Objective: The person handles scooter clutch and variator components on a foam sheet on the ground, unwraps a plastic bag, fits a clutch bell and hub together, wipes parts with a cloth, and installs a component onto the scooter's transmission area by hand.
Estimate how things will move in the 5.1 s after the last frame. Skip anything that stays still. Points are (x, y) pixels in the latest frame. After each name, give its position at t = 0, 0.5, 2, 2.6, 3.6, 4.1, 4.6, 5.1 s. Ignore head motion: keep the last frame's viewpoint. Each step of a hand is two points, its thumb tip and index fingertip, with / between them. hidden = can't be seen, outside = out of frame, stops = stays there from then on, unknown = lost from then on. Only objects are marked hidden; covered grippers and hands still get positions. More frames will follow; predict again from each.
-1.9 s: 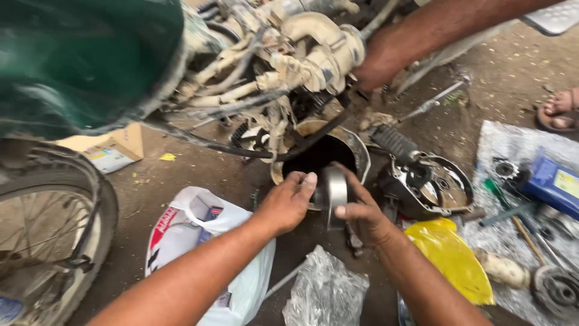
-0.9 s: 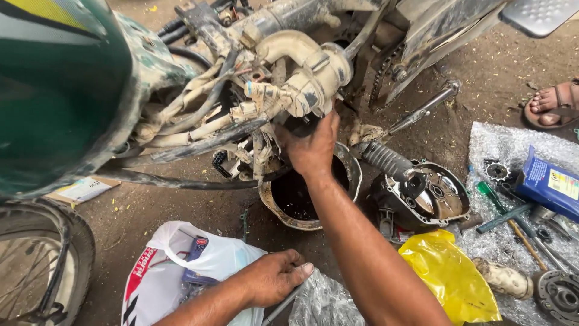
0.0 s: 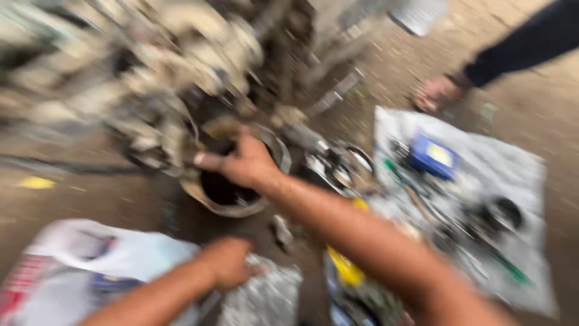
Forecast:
round metal clutch hub assembly: (445, 239) (445, 239) (445, 239) (445, 239) (445, 239) (424, 234) (387, 236) (207, 223)
left hand: (266, 272)/(249, 256) (274, 268)/(264, 239) (262, 294)/(245, 279) (254, 293)/(248, 272) (277, 287)/(273, 253) (276, 288)/(273, 252) (306, 309)/(301, 242) (206, 190)/(220, 197)
right hand: (209, 148)/(227, 135) (452, 252)/(439, 226) (239, 95)/(241, 95) (215, 92)/(221, 77) (372, 229)/(365, 215) (428, 265)/(414, 211) (412, 258)/(371, 218) (275, 196)/(241, 212)

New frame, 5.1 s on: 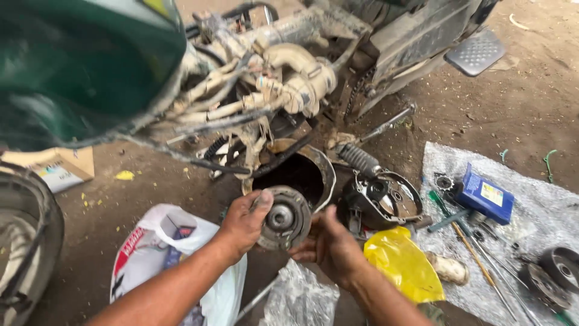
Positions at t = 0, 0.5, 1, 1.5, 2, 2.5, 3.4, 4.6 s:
round metal clutch hub assembly: (280, 218) (292, 230) (308, 133) (297, 127) (295, 127) (293, 129) (282, 130) (262, 125)
left hand: (270, 194)/(277, 204) (286, 199)/(283, 196) (287, 214)/(270, 209) (286, 241)/(273, 233) (290, 249)/(280, 239) (295, 254)/(283, 241) (298, 263)/(286, 241) (280, 272)/(279, 246)
right hand: (330, 209)/(294, 220) (312, 236)/(276, 205) (287, 144)/(325, 118) (273, 134)/(306, 106) (274, 127)/(298, 107) (272, 122)/(288, 127) (270, 134)/(291, 109) (380, 307)/(367, 295)

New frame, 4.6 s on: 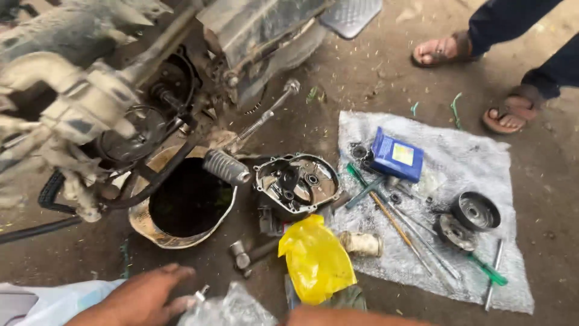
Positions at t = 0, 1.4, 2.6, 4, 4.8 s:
small dirty plastic oil bottle: (361, 243) (361, 243) (361, 243) (361, 243) (346, 175)
left hand: (185, 304)/(188, 271) (300, 229)/(295, 223) (278, 171)/(275, 166) (347, 185)/(345, 178) (305, 166)/(309, 166)
right hand: (292, 320)/(280, 308) (311, 169)/(309, 167) (329, 190)/(329, 184) (393, 198)/(396, 190) (357, 193)/(348, 162)

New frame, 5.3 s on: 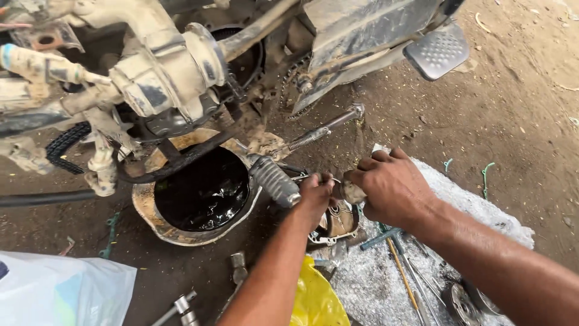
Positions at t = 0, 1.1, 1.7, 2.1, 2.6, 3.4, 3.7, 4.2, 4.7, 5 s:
small dirty plastic oil bottle: (351, 191) (358, 195) (363, 195) (366, 195) (361, 201) (363, 200) (363, 198) (364, 200) (372, 199) (396, 191)
left hand: (329, 177)/(334, 181) (321, 180)/(332, 187) (331, 190)/(332, 189) (331, 194)/(330, 189) (328, 188)/(335, 195) (327, 194)/(328, 179) (330, 201)/(331, 167) (313, 184)/(327, 189) (335, 195)/(343, 199) (350, 210)/(343, 206)
right hand: (376, 205)/(344, 181) (382, 210)/(354, 184) (383, 211)/(360, 177) (381, 213)/(358, 177) (386, 215)/(352, 189) (388, 211)/(353, 185) (387, 204)/(355, 184) (386, 209)/(349, 182) (390, 211)/(361, 182) (390, 215)/(387, 173)

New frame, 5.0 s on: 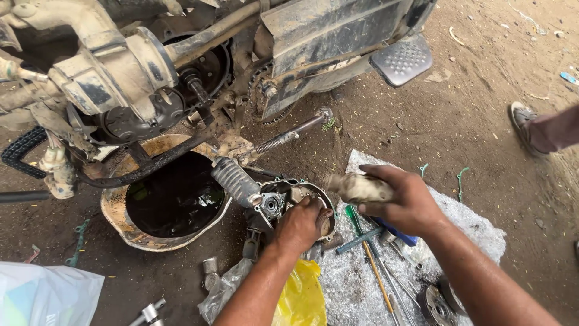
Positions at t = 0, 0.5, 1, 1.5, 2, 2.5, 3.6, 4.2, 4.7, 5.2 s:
small dirty plastic oil bottle: (362, 188) (379, 279) (385, 296) (385, 296) (385, 296) (385, 296) (385, 296) (385, 296) hidden hidden
small metal nut: hidden hidden hidden hidden hidden hidden (213, 209) (197, 202) (194, 164) (179, 103)
left hand: (326, 211)/(320, 208) (306, 213)/(318, 197) (313, 221)/(329, 214) (307, 209)/(310, 197) (310, 212)/(307, 209) (271, 221)/(270, 211) (212, 217)/(221, 201) (188, 221)/(202, 198) (176, 217)/(182, 192) (175, 218)/(180, 197)
right hand: (361, 213)/(358, 173) (367, 297)/(369, 265) (346, 215)/(340, 198) (352, 185)/(350, 186) (236, 205)/(239, 193) (206, 108)/(208, 103) (205, 167)/(201, 152) (197, 216)/(199, 200) (199, 167)/(196, 156) (178, 109)/(191, 96)

